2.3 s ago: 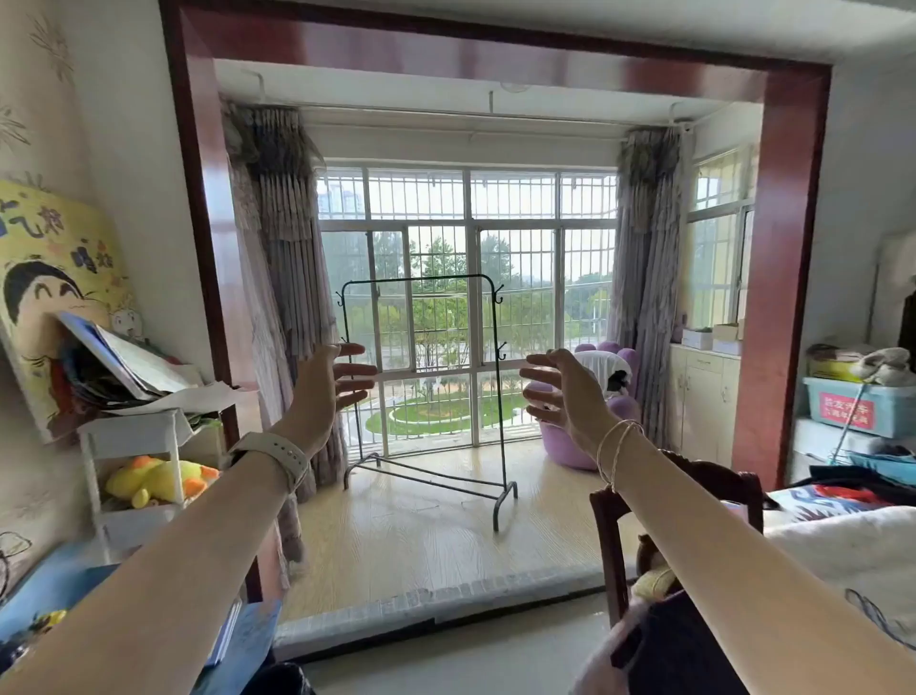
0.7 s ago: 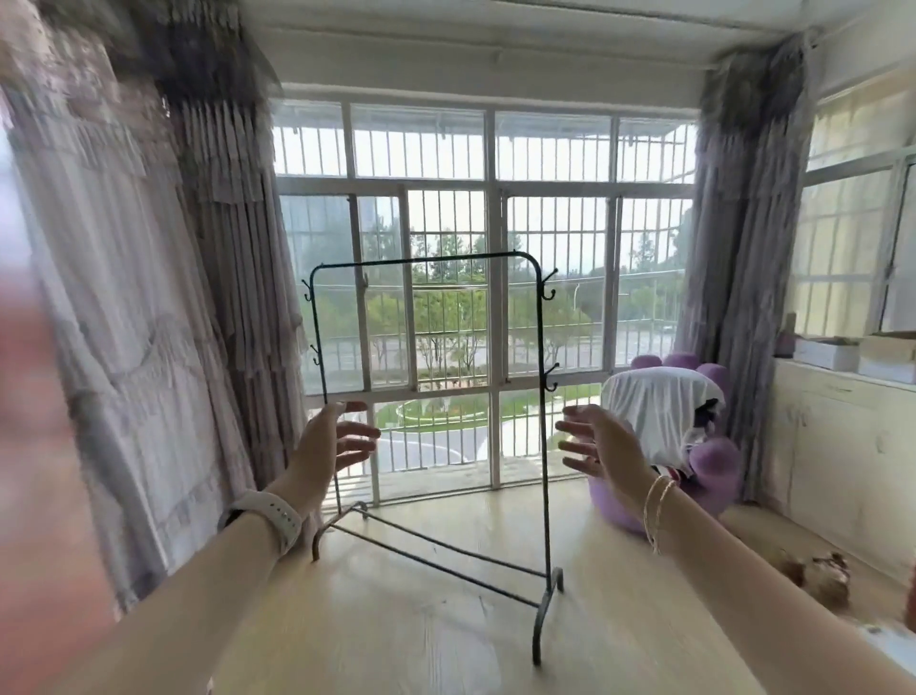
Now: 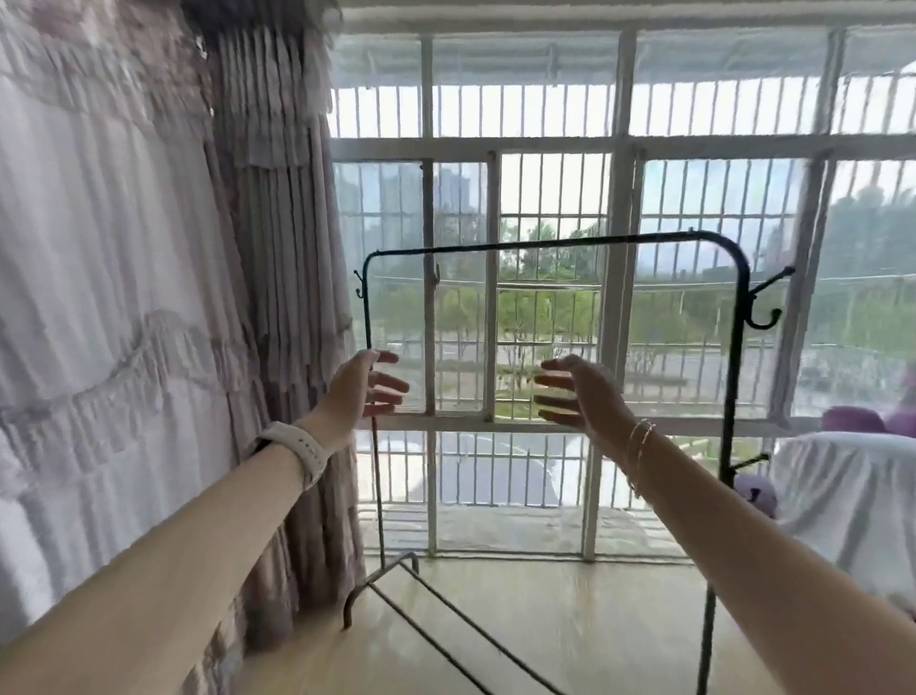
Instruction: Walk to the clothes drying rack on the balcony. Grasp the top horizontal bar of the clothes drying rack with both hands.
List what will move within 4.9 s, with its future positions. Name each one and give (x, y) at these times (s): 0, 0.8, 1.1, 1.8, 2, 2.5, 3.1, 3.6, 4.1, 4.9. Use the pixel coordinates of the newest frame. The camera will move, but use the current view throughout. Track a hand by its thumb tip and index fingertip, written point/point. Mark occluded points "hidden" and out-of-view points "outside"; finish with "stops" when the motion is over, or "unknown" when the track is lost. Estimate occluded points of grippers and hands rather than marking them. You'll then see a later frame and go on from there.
black metal clothes drying rack: (512, 245) (512, 245) (512, 245) (526, 266) (560, 264) (642, 254) (745, 255) (820, 250) (901, 246) outside
left hand: (376, 357)/(402, 365) (355, 261)/(365, 268) (357, 270)/(364, 276) (382, 288)/(375, 294) (398, 292)/(389, 295) (440, 288)/(440, 293) (510, 290)/(511, 294) (563, 287)/(564, 289) (614, 284)/(620, 288) (657, 283)/(658, 288)
right hand: (559, 365)/(537, 371) (408, 236)/(405, 235) (392, 237)/(390, 238) (393, 253)/(402, 259) (408, 253)/(419, 259) (456, 250)/(469, 256) (526, 249)/(542, 253) (578, 247)/(585, 256) (631, 244)/(644, 254) (675, 244)/(682, 254)

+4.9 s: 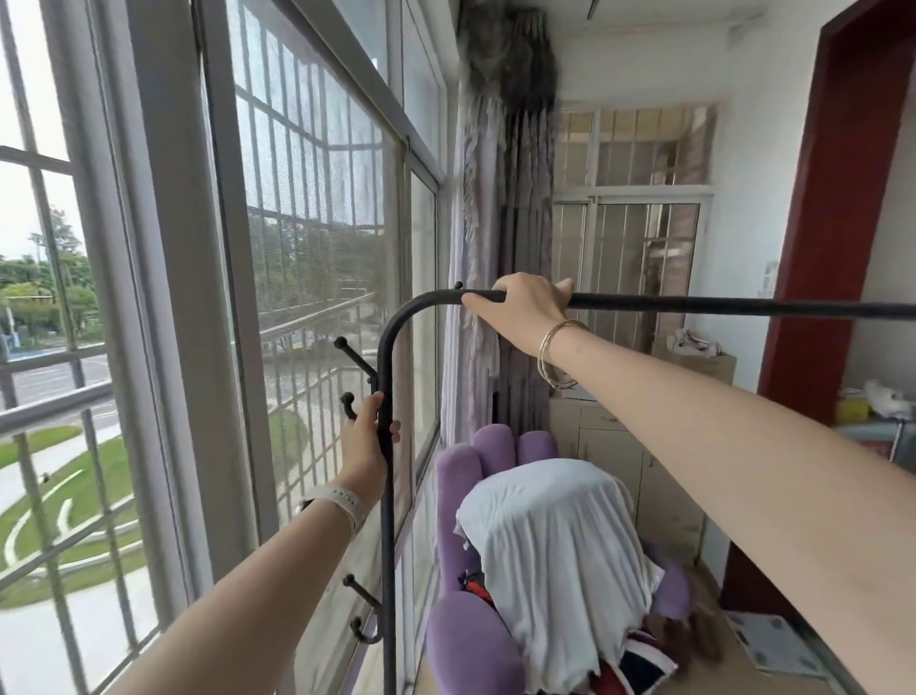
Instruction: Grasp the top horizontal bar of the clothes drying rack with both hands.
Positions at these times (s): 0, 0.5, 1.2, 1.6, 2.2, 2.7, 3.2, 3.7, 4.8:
black metal clothes drying rack: (787, 308) (753, 297) (769, 301) (761, 300) (759, 302) (767, 300) (768, 300) (767, 301) (774, 304)
left hand: (380, 396)/(384, 410) (371, 384)/(382, 395) (369, 398)/(374, 417) (353, 400)/(363, 420) (352, 399)/(361, 419) (361, 400)/(380, 413) (365, 402)/(388, 416) (362, 401)/(379, 417) (373, 409)/(397, 420)
right hand: (464, 285)/(498, 314) (449, 274)/(480, 305) (453, 281)/(490, 312) (441, 281)/(476, 313) (438, 278)/(474, 313) (449, 278)/(482, 315) (454, 276)/(486, 311) (449, 276)/(482, 310) (460, 285)/(493, 316)

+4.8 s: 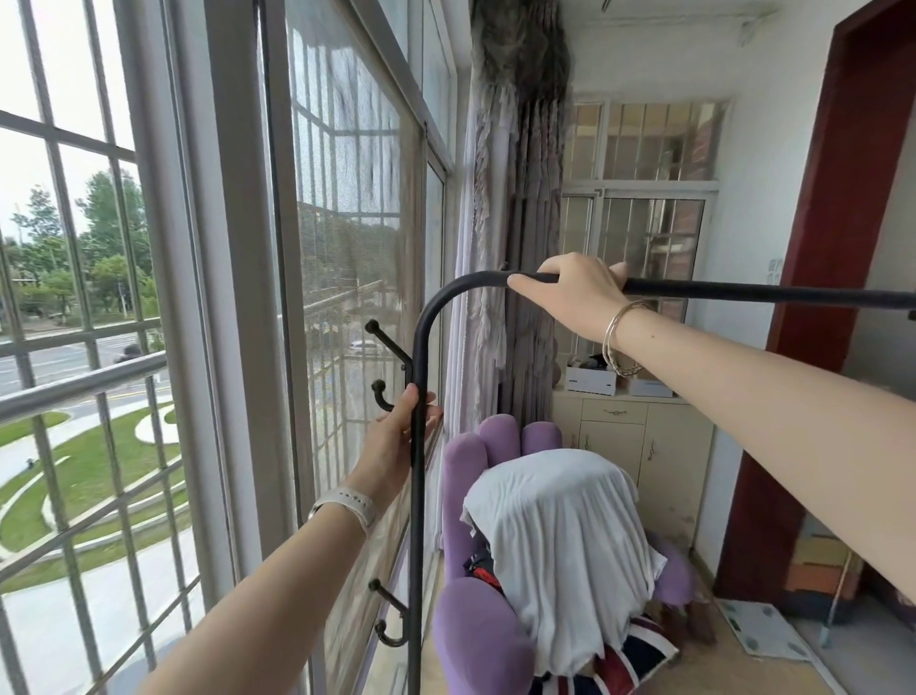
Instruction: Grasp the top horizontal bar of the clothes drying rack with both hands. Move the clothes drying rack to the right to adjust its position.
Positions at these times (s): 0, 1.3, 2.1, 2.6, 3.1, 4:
black metal clothes drying rack: (809, 295) (835, 312) (914, 317) outside (889, 316) (850, 310)
left hand: (417, 389)/(438, 401) (396, 412)/(421, 424) (401, 409)/(413, 419) unknown
right hand: (512, 266)/(540, 299) (488, 295)/(514, 323) (577, 306)/(564, 303) (782, 314)/(757, 316) outside outside

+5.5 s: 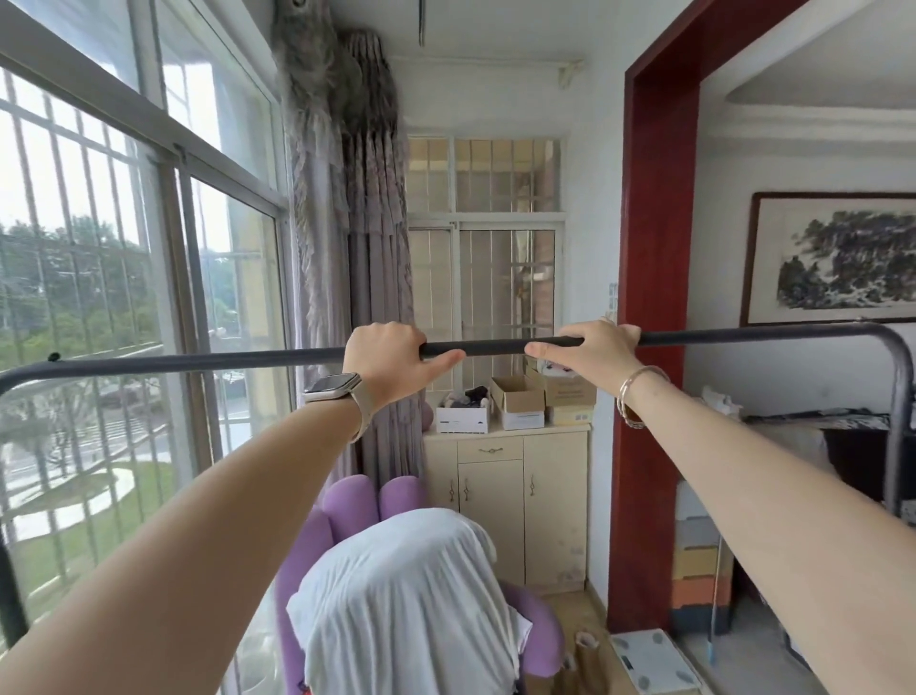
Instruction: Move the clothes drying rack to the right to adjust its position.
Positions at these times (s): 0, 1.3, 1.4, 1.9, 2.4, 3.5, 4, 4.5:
black metal clothes drying rack: (472, 347) (490, 340) (489, 342) (493, 353) (482, 354) (516, 355) (518, 352) (511, 350)
left hand: (464, 351)/(404, 370) (488, 341)/(436, 357) (489, 343)/(439, 361) (480, 352)/(431, 370) (462, 350)/(420, 376) (491, 351)/(451, 376) (489, 347)/(451, 368) (484, 343)/(448, 368)
right hand: (528, 338)/(565, 363) (546, 333)/(589, 362) (549, 333)/(577, 362) (551, 346)/(593, 371) (542, 344)/(586, 367) (575, 345)/(611, 368) (570, 344)/(622, 369) (560, 340)/(607, 366)

